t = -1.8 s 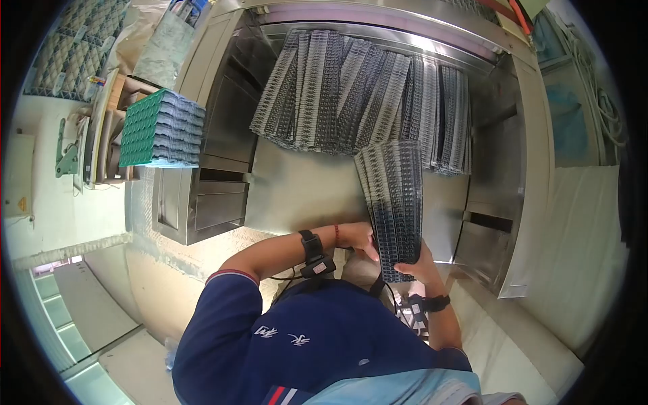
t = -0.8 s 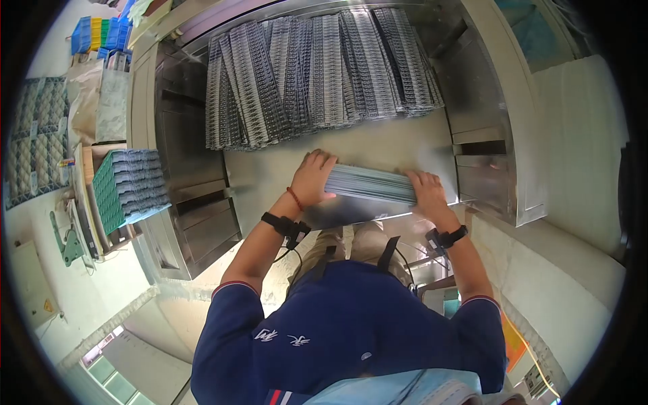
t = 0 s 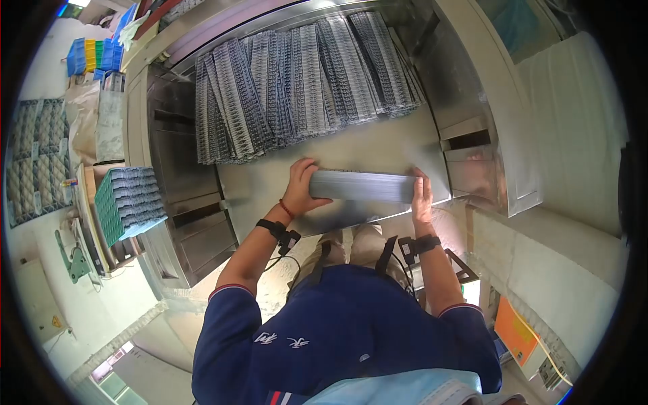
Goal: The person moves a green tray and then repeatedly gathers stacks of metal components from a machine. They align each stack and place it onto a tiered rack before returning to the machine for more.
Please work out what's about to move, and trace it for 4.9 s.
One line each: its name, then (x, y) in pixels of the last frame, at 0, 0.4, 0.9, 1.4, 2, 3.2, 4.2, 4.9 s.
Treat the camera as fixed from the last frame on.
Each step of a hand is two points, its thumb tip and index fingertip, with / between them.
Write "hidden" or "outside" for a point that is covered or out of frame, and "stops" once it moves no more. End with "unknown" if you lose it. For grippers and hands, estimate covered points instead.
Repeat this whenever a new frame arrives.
stack of perforated metal strips: (362, 186) (362, 185) (364, 194) (372, 279) (400, 362) (389, 359) hidden hidden
left hand: (328, 198)/(319, 167) (326, 198)/(324, 170) (328, 200)/(328, 171) (347, 262)/(376, 249) (410, 346)/(443, 343) (387, 327)/(410, 318) (250, 172)/(233, 170) (209, 139)/(202, 143)
right hand: (418, 178)/(417, 170) (381, 195)/(397, 158) (367, 211)/(369, 180) (358, 287)/(384, 270) (371, 374)/(391, 374) (397, 361)/(387, 357) (431, 330)/(431, 325) (240, 138)/(263, 108)

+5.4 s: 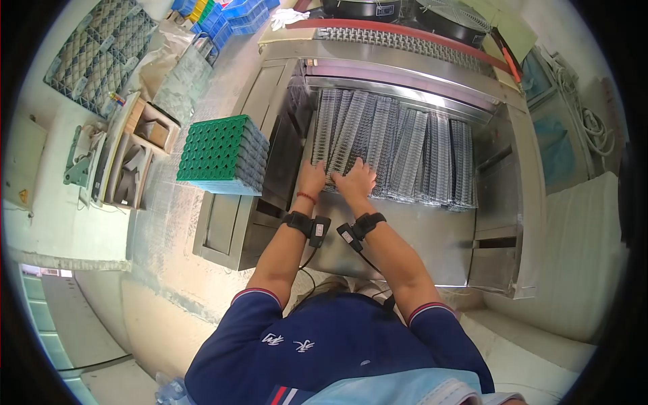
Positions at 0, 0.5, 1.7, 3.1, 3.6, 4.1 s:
stack of perforated metal strips: (338, 136) (336, 143) (328, 143) (341, 220) (368, 245) (372, 248)
left hand: (322, 161)/(314, 164) (316, 173)/(308, 168) (312, 163)/(312, 167) (350, 269)/(352, 252) (352, 272)/(346, 268) (336, 247)/(340, 228)
right hand: (333, 176)/(361, 160) (346, 165)/(359, 164) (337, 161)/(352, 152) (353, 260)/(355, 233) (395, 253)/(392, 243) (393, 266)/(393, 242)

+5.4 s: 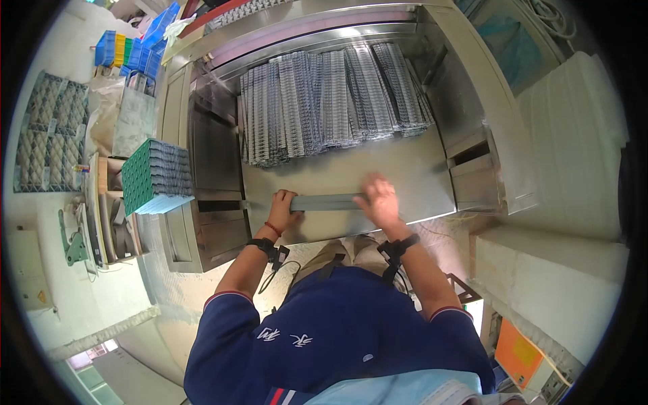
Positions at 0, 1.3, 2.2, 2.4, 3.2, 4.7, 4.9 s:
stack of perforated metal strips: (334, 202) outside (390, 381) (395, 386) hidden hidden hidden
left hand: (298, 212)/(297, 195) (430, 307)/(457, 311) (407, 320)/(426, 316) (410, 318)/(428, 314) (257, 154)/(234, 161) (254, 136)/(247, 145) (256, 136)/(247, 145)
right hand: (360, 194)/(368, 176) outside (395, 382)/(388, 379) (404, 400)/(401, 401) (454, 289)/(451, 288) (278, 125)/(289, 122) (280, 128)/(287, 122)

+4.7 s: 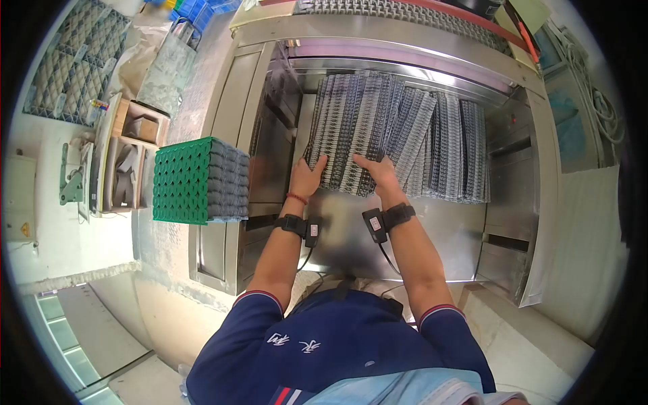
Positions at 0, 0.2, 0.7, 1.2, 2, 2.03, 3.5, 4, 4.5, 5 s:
stack of perforated metal strips: (367, 137) (367, 138) (402, 179) (412, 248) (418, 258) (420, 257) (416, 262) (412, 297) (432, 380) outside
left hand: (325, 158)/(308, 159) (328, 159)/(309, 160) (329, 160)/(307, 161) (327, 159)/(303, 158) (386, 251)/(401, 232) (386, 251)/(400, 232) (390, 256)/(399, 237) (399, 277)/(420, 269) (446, 369)/(481, 367) (399, 388)/(419, 393)
right hand: (357, 158)/(364, 155) (357, 160)/(363, 154) (405, 219)/(402, 206) (432, 297)/(444, 271) (444, 284)/(454, 265) (445, 283)/(458, 266) (413, 271)/(423, 252) (409, 303)/(424, 291) (410, 399)/(427, 400) outside

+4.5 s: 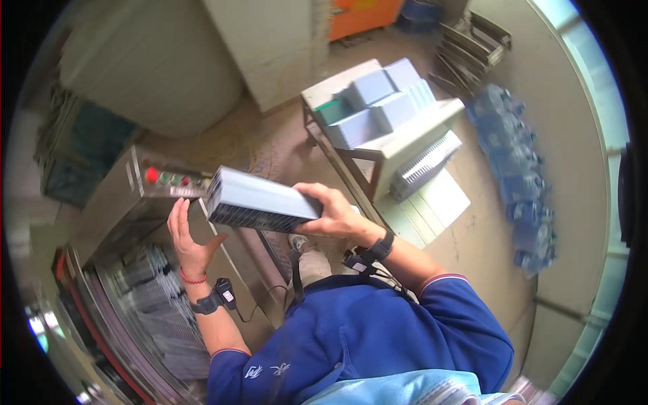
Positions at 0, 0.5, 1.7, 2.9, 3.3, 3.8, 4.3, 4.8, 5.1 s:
stack of perforated metal strips: (271, 204) (459, 189) (431, 184) hidden hidden hidden hidden hidden hidden
stack of perforated metal strips: (195, 362) (195, 362) (195, 362) (195, 362) (195, 364) (210, 362) (217, 355) (225, 356) (224, 357)
thin bunch of perforated metal strips: hidden hidden hidden hidden hidden (188, 349) (201, 337) (203, 332) (198, 330)
left hand: (227, 234)/(186, 201) (326, 212)/(319, 175) (315, 232)/(297, 216) (207, 371)/(223, 365) (209, 371)/(224, 369) (230, 362)/(233, 355) (232, 360)/(234, 355) (247, 360)/(248, 354) (246, 360)/(246, 353)
right hand: (302, 229)/(296, 188) (462, 190)/(462, 184) (466, 159)/(469, 157) (205, 363)/(192, 350) (217, 368)/(199, 355) (226, 353)/(213, 345) (221, 332)/(222, 328) (217, 321)/(219, 321) (206, 319)/(208, 321)

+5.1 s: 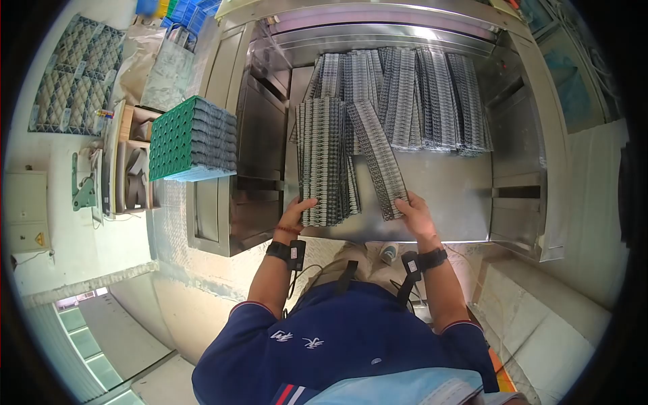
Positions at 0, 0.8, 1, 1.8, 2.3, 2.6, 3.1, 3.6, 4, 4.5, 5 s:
stack of perforated metal strips: (324, 162) (324, 172) (324, 175) (333, 200) (358, 220) (369, 201) (364, 209) (365, 210) (362, 219) (366, 216) (373, 218)
thin bunch of perforated metal strips: (380, 159) (410, 111) stops
left hand: (314, 200)/(318, 193) (314, 212)/(317, 205) (313, 215)/(318, 207) (337, 248)/(336, 229) (381, 265)/(387, 251) (423, 228)/(425, 230) (420, 233)/(419, 236) (409, 248)/(409, 250) (343, 239)/(330, 222) (333, 225)/(334, 190) (333, 222)/(333, 189)
right hand: (397, 201)/(391, 195) (361, 169)/(358, 168) (362, 148)/(360, 149) (348, 220)/(345, 205) (379, 242)/(377, 208) (403, 215)/(392, 183) (396, 229)/(386, 193) (398, 231)/(389, 196) (395, 230)/(385, 206) (397, 234)/(385, 204) (414, 237)/(413, 219)

